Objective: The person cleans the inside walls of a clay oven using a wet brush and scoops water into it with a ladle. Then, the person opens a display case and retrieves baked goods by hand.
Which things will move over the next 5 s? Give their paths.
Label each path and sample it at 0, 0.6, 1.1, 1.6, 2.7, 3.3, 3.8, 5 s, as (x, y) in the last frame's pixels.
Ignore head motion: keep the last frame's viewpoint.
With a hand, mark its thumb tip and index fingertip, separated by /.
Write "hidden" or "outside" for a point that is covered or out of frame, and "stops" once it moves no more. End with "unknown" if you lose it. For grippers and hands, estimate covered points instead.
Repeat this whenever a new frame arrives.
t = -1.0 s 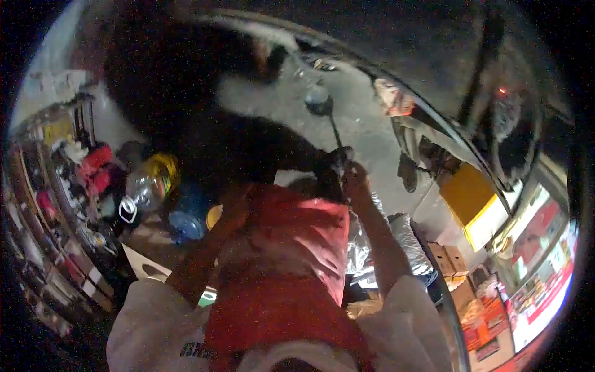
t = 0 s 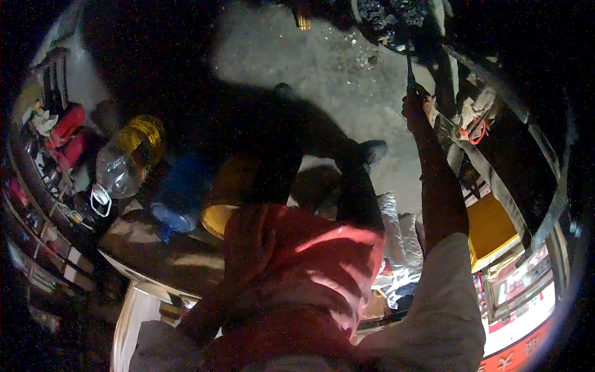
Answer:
long-handled metal ladle: (408, 58) (381, 47) (392, 66) (430, 247) (559, 237) (563, 198) (561, 218) (466, 276)
left hand: (271, 231)/(262, 205) (272, 227)/(262, 202) (280, 231)/(272, 208) (305, 237)/(303, 217) (334, 195)/(337, 188) (379, 284)/(382, 270) (398, 277)/(394, 262) (400, 272)/(392, 255)
right hand: (407, 89)/(408, 89) (380, 76)/(379, 82) (385, 114)/(382, 114) (411, 291)/(416, 280) (534, 272)/(536, 264) (560, 217)/(560, 212) (549, 248)/(555, 242) (436, 305)/(440, 300)

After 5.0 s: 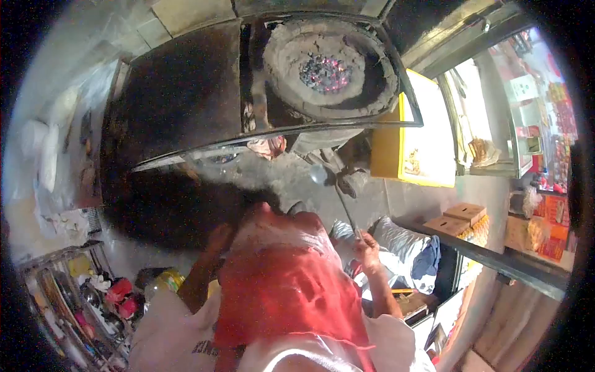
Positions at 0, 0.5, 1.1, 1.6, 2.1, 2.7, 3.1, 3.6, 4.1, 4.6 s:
long-handled metal ladle: (339, 196) (312, 211) (228, 180) hidden hidden hidden hidden hidden hidden hidden
pale oblong baked flatbread: hidden hidden hidden hidden hidden (467, 130) (467, 130) (467, 130) (464, 132) (464, 144)
left hand: (231, 228)/(231, 227) (223, 258)/(225, 256) (193, 283)/(191, 280) (213, 261)/(215, 259) (271, 216)/(274, 208) (433, 155)/(430, 152) (457, 146)/(450, 144) (466, 128)/(462, 116) (462, 125)/(458, 113) (473, 145)/(466, 141)
right hand: (357, 239)/(356, 232) (327, 239)/(328, 236) (250, 207)/(248, 207) (312, 246)/(316, 238) (370, 246)/(364, 254) (495, 199)/(494, 197) (529, 161)/(531, 159) (524, 154)/(526, 150) stops

